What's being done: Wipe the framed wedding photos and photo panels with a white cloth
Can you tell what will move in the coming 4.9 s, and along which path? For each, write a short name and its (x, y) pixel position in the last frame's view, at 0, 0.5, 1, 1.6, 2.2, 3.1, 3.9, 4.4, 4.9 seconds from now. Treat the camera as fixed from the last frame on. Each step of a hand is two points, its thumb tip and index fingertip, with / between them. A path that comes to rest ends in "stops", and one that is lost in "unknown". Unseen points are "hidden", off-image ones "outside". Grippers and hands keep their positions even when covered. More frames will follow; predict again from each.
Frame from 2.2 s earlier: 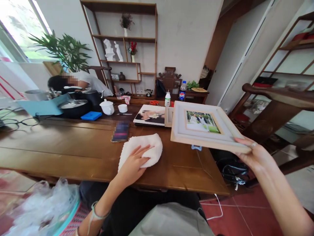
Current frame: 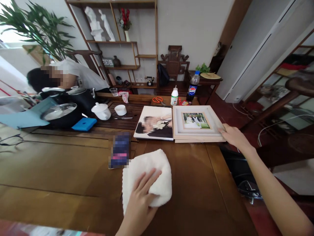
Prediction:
white cloth: (147, 180) (149, 190) (149, 190) (149, 190) (149, 190) (149, 190) (149, 190) (149, 190) (147, 183)
white wedding portrait panel: (155, 123) (155, 123) (155, 123) (155, 123) (155, 123) (154, 124) (129, 126) (205, 218) (224, 205)
left hand: (154, 199)/(157, 205) (178, 146)/(181, 134) (177, 139)/(181, 136) (180, 139)/(182, 135) (170, 127)/(168, 124) (141, 124)/(139, 125) (89, 134)/(96, 133) (171, 162)/(167, 157) (158, 201)/(161, 193)
right hand: (219, 129)/(220, 130) (218, 130)/(219, 130) (218, 130)/(219, 130) (217, 129)/(218, 129) (213, 145)/(210, 134) (196, 159)/(188, 152) (209, 158)/(201, 150) unknown

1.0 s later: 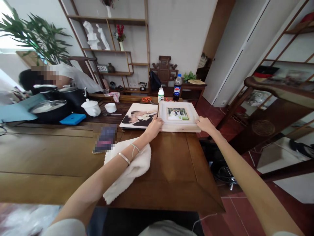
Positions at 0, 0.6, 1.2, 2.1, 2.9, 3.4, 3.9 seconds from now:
white cloth: (130, 168) (130, 168) (130, 168) (130, 168) (130, 168) (130, 168) (128, 160)
white wedding portrait panel: (140, 115) (140, 115) (140, 115) (141, 117) (114, 113) (172, 178) (196, 177)
left hand: (160, 129)/(164, 126) (163, 128)/(165, 125) (153, 116)/(152, 115) (129, 116)/(127, 117) (76, 115)/(82, 114) (146, 135)/(146, 135) (136, 173)/(140, 168)
right hand: (196, 120)/(198, 121) (196, 119)/(198, 120) (188, 128)/(185, 119) (175, 143)/(169, 137) (180, 133)/(175, 129) unknown

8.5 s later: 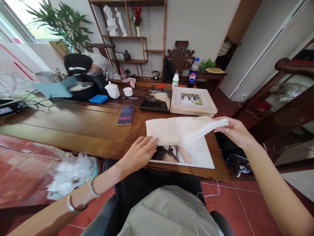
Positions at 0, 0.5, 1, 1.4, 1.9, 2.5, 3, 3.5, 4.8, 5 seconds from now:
white cloth: (182, 130) (186, 124) (189, 139) (184, 140) (181, 141) (177, 134) (179, 134) (183, 125) (181, 137) (183, 132)
left hand: (152, 147)/(155, 147) (151, 134)/(155, 136) (145, 124)/(144, 125) (150, 119)/(150, 123) (150, 121)/(145, 128) (155, 95)/(155, 93) (154, 109)/(166, 122) (172, 121)/(163, 105) (172, 136)/(174, 130) (175, 130)/(175, 126)
right hand: (214, 128)/(214, 120) (218, 125)/(218, 120) (217, 121)/(216, 123) (210, 125)/(211, 129) (213, 123)/(218, 133) (176, 126)/(171, 122) (186, 112)/(181, 112) (194, 127)/(191, 117) (198, 122)/(195, 118) (200, 118)/(196, 114)

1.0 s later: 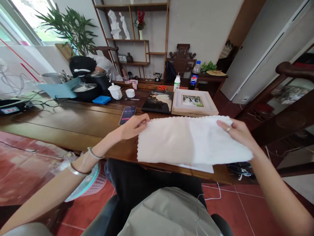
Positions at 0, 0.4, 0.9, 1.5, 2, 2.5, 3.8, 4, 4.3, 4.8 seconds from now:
white cloth: (190, 140) (185, 142) (182, 142) (178, 135) (181, 135) (185, 126) (182, 138) (184, 134) (177, 108) (200, 124)
left hand: (147, 125)/(146, 126) (152, 120)/(151, 124) (151, 122)/(147, 129) (157, 96)/(158, 95) (156, 110)/(168, 124) (174, 122)/(166, 106) (173, 137)/(175, 131) (177, 131)/(176, 127) (180, 124)/(186, 123) (199, 150)/(200, 146)
right hand: (218, 123)/(217, 125) (212, 127)/(212, 131) (215, 125)/(219, 134) (177, 128)/(173, 123) (188, 114)/(182, 114) (195, 129)/(192, 118) (199, 124)/(196, 120) (201, 120)/(198, 115) (194, 135)/(191, 122) (207, 127)/(207, 118)

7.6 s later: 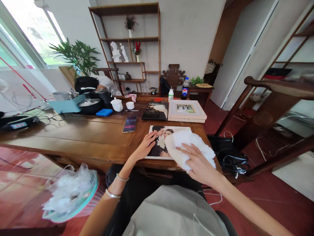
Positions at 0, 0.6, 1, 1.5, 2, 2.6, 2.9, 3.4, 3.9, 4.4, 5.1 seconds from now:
white cloth: (190, 149) (190, 138) (193, 143) (189, 142) (190, 129) (193, 140) (186, 140) (183, 148) (181, 131) (177, 129) (187, 139)
right hand: (188, 166)/(186, 168) (187, 150)/(185, 151) (188, 155)/(192, 160) (183, 156)/(182, 156) (181, 136)/(185, 138) (185, 148)/(186, 149) (172, 150)/(172, 147) (169, 160)/(169, 156) (174, 136)/(174, 137) (170, 137)/(172, 136) (180, 151)/(181, 152)

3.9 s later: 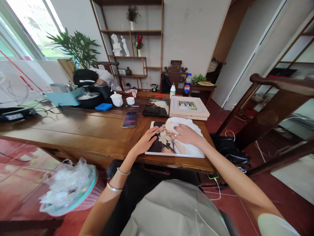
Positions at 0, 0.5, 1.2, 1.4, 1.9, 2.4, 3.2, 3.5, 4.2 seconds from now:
white cloth: (183, 128) (179, 126) (190, 136) (192, 126) (189, 142) (188, 143) (193, 143) (190, 149) (180, 146)
right hand: (175, 133)/(175, 134) (172, 134)/(173, 133) (182, 148)/(182, 149) (183, 133)/(183, 133) (184, 158)/(182, 158) (181, 161)/(179, 158) (179, 156)/(178, 152) (180, 165)/(180, 166) (168, 166)/(167, 160)

